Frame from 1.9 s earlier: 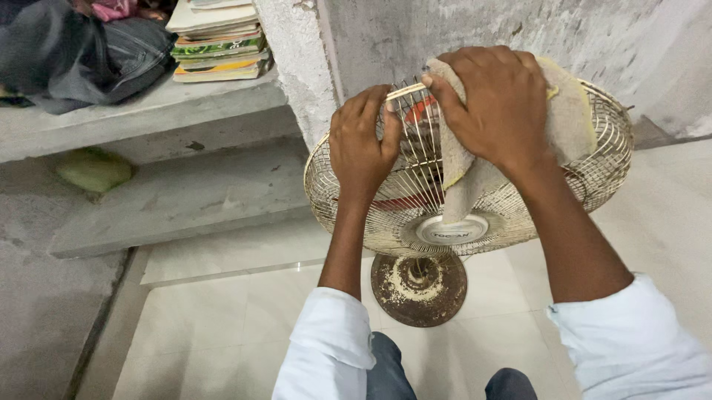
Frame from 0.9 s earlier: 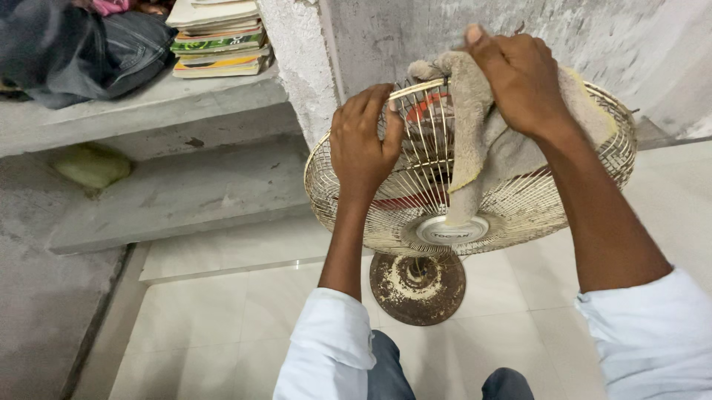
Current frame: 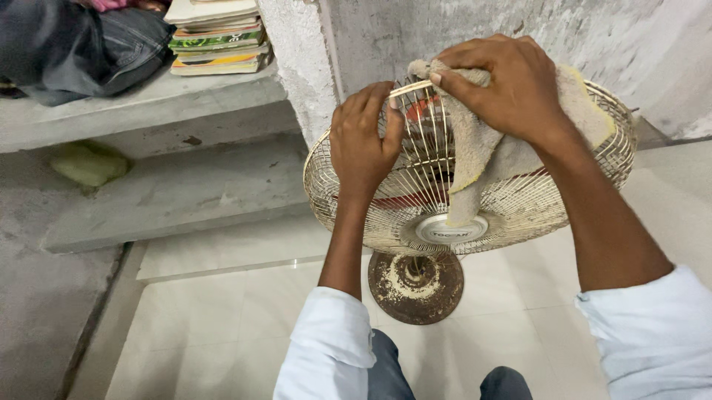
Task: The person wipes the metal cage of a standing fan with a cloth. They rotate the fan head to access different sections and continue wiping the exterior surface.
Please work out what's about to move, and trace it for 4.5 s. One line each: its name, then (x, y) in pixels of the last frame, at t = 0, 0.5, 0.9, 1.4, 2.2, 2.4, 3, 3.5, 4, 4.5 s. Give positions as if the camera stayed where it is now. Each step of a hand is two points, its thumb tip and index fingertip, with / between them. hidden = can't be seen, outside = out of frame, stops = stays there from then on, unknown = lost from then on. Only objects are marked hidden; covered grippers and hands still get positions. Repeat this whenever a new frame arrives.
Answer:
beige cloth with yellow trim: (501, 144) (500, 145) (521, 133) (522, 128) (424, 166) (423, 133) (420, 139) (432, 165) (427, 161) (418, 155)
left hand: (391, 108)/(389, 85) (389, 109)/(387, 86) (392, 111)/(388, 88) (392, 107)/(386, 84) (362, 109)/(357, 100) (362, 110)/(358, 102) (329, 110)/(334, 76) (408, 80)/(405, 75) (406, 83)/(405, 88) (396, 73)/(393, 87)
right hand: (436, 80)/(442, 63) (457, 68)/(461, 57) (449, 128)/(462, 91) (436, 131)/(427, 107) (344, 94)/(337, 58) (429, 26)/(427, 6) (471, 45)/(475, 59) (465, 45)/(472, 59) (467, 48)/(474, 61) (483, 52)/(486, 70)

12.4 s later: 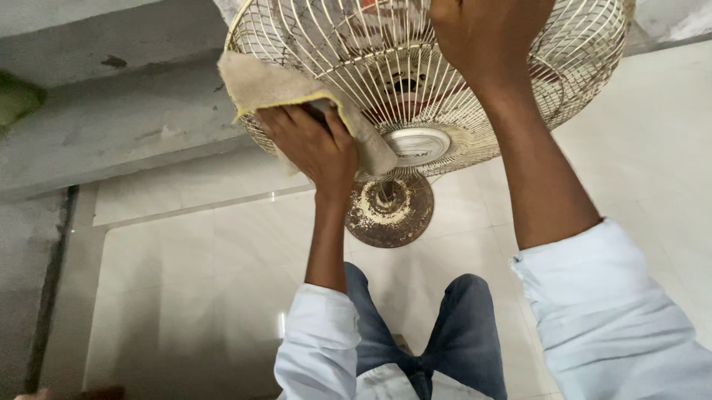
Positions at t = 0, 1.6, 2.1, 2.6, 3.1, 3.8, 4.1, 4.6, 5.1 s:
beige cloth with yellow trim: (306, 100) (276, 73) (323, 121) (303, 100) (310, 66) (432, 57) (542, 28) (517, 38) (520, 3)
standing fan with metal cage: hidden hidden hidden (421, 81) (423, 68) (434, 70) (431, 93) (436, 91) (430, 68)
left hand: (327, 102)/(270, 89) (281, 71)/(234, 58) (355, 118)/(308, 107) (329, 101)/(278, 92) (346, 65)/(310, 19) outside outside outside outside

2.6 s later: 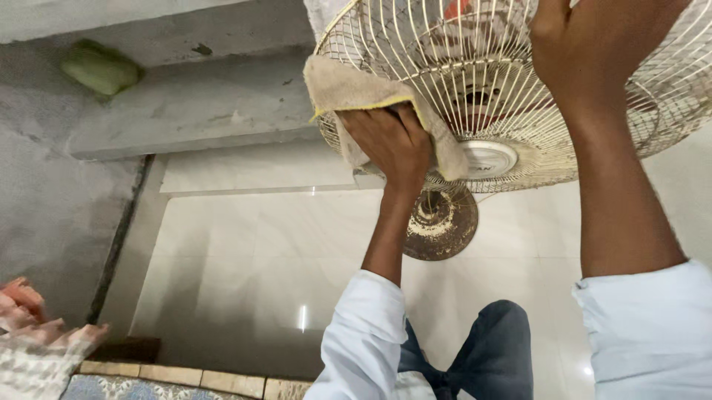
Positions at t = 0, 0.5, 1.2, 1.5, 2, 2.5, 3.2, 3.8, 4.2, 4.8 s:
beige cloth with yellow trim: (378, 98) (398, 66) (522, 67) (645, 47) (613, 56) (622, 22) outside outside (595, 19) (621, 31)
standing fan with metal cage: (498, 91) (510, 77) (520, 80) (509, 102) (511, 102) (510, 79) (505, 77) (511, 77) (515, 78) (521, 75)
left hand: (403, 101)/(357, 89) (431, 68)/(408, 23) outside outside outside outside outside outside outside outside
right hand: outside/(577, 7) outside (539, 67)/(553, 30) outside outside outside outside outside outside (642, 17)/outside

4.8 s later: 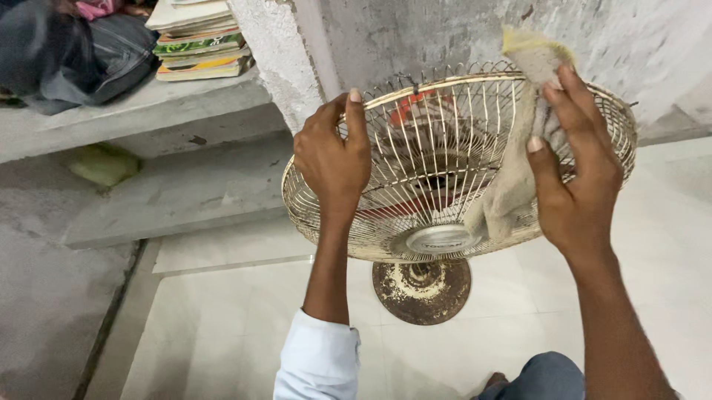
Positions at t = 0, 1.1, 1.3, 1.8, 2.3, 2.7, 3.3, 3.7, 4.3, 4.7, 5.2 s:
beige cloth with yellow trim: (521, 150) (502, 147) (499, 146) (477, 158) (484, 163) (481, 146) (492, 138) (495, 155) (492, 160) (495, 136) (490, 141)
standing fan with metal cage: (454, 174) (443, 177) (440, 177) (438, 178) (446, 175) (448, 178) (447, 177) (452, 180) (453, 178) stops

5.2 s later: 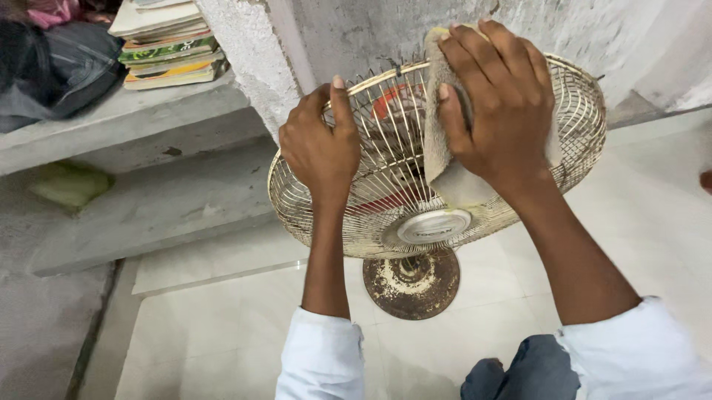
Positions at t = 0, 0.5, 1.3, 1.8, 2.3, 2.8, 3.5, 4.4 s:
beige cloth with yellow trim: (473, 128) (479, 130) (498, 129) (514, 125) (517, 136) (521, 146) (561, 129) (518, 187)
right hand: (455, 94)/(451, 48) (459, 126)/(463, 83) (523, 96)/(527, 53) (529, 112)/(535, 73) (529, 126)/(534, 91) (528, 150)/(537, 123) (582, 105)/(589, 80) (525, 182)/(537, 171)

